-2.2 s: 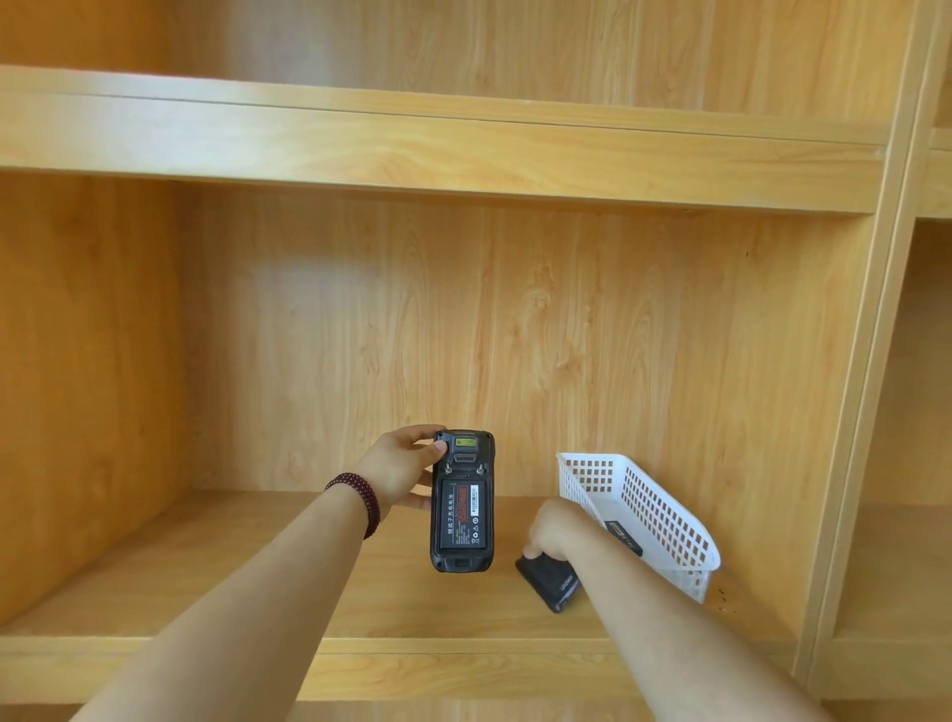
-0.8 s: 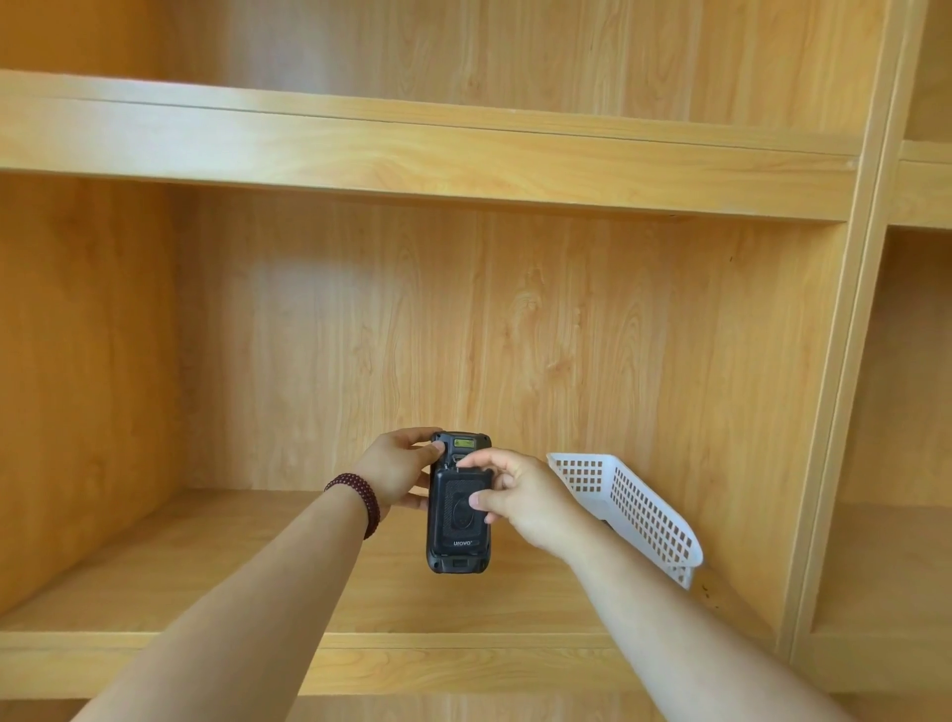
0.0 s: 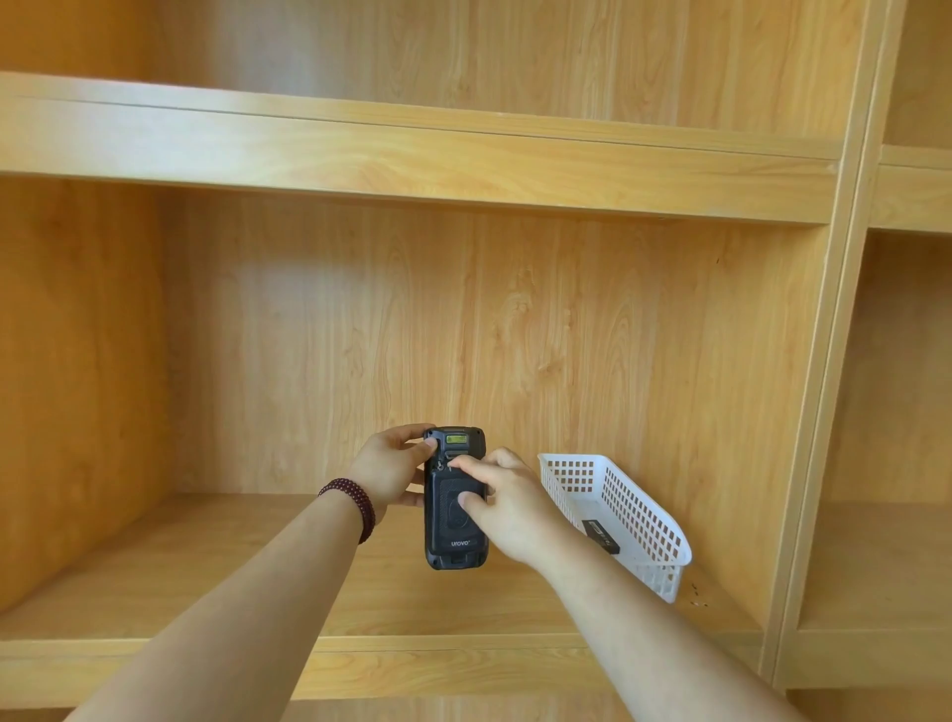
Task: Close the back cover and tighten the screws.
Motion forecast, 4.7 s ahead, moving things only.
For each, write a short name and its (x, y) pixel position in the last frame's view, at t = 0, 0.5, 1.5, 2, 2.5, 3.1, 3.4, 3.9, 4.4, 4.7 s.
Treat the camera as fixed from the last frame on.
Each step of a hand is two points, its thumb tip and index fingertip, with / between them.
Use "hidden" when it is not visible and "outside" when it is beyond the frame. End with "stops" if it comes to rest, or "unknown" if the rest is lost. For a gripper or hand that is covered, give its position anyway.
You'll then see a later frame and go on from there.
left hand: (434, 440)/(441, 432) (436, 439)/(442, 430) (453, 469)/(456, 455) (457, 466)/(451, 456) (445, 481)/(447, 459) stops
right hand: (464, 486)/(451, 453) (461, 486)/(455, 453) (476, 472)/(465, 468) (471, 472)/(461, 471) (463, 479)/(456, 480) (475, 489)/(475, 468) (476, 485)/(483, 467) stops

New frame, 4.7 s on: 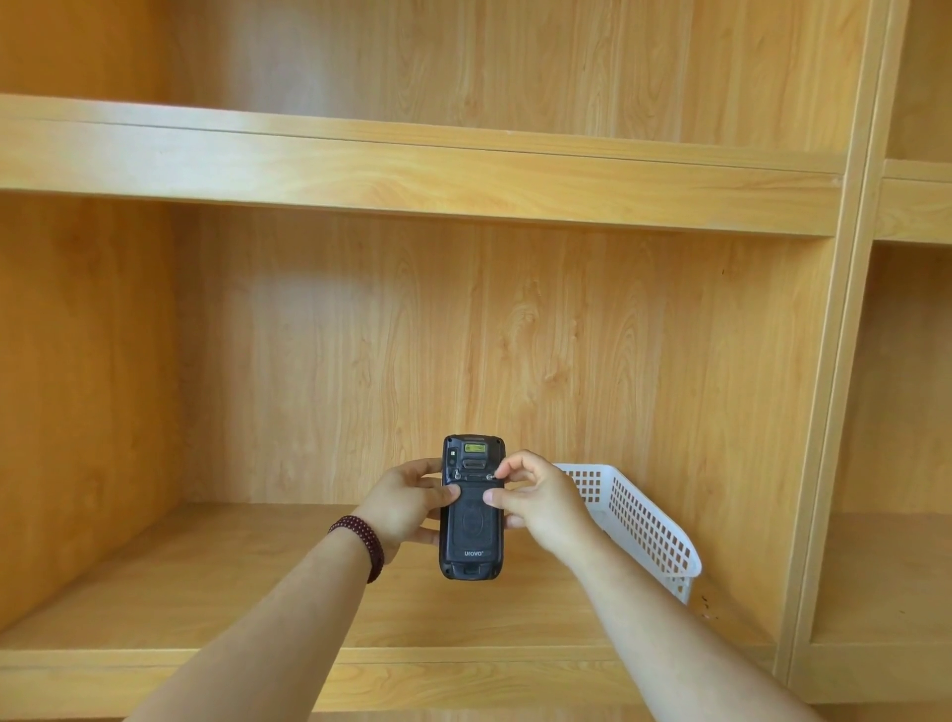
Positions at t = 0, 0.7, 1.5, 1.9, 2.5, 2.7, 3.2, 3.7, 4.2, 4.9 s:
black handheld scanner: (472, 508) (478, 497) (476, 499) (478, 496) (481, 487) (483, 486) (478, 491) (474, 492) stops
black back cover: (472, 524) (478, 512) (476, 515) (478, 511) (481, 502) (483, 501) (478, 505) stops
left hand: (460, 489)/(461, 468) (460, 480)/(459, 461) (460, 483)/(455, 468) (463, 481)/(458, 464) (463, 474)/(449, 474) (465, 472)/(458, 460) (460, 474)/(451, 466) (457, 475)/(444, 468) (461, 472)/(458, 452) (461, 466)/(458, 446)
right hand: (483, 495)/(493, 479) (487, 488)/(480, 471) (485, 487)/(480, 470) (488, 485)/(480, 468) (490, 475)/(483, 460) (492, 475)/(486, 460) (487, 478)/(479, 461) (485, 480)/(476, 464) (481, 479)/(482, 455) (495, 468)/(502, 443)

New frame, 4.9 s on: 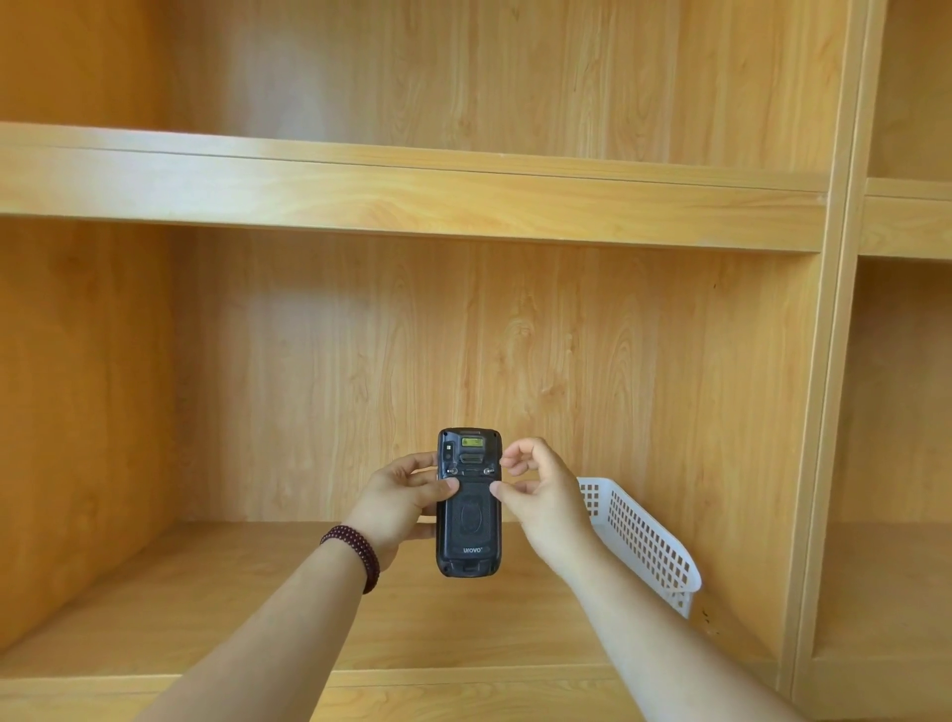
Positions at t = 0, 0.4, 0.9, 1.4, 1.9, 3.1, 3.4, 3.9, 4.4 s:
black handheld scanner: (469, 502) (469, 503) (467, 511) (470, 505) (467, 498) (475, 513) (472, 515) (468, 555) (473, 585)
black back cover: (470, 518) (469, 519) (468, 528) (471, 520) (469, 514) (475, 528) (472, 528) (470, 562) (473, 591)
left hand: (459, 482)/(456, 462) (459, 484)/(454, 462) (455, 489)/(451, 468) (463, 484)/(457, 463) (465, 519)/(456, 472) (464, 491)/(461, 486) (457, 490)/(454, 492) (463, 552)/(456, 554) (467, 578)/(454, 582)
right hand: (492, 484)/(499, 459) (492, 483)/(489, 453) (489, 489)/(491, 464) (476, 487)/(470, 484) (475, 484)/(471, 476) (481, 491)/(475, 496) (476, 500)/(470, 502) (475, 547)/(477, 549) (481, 563)/(494, 571)

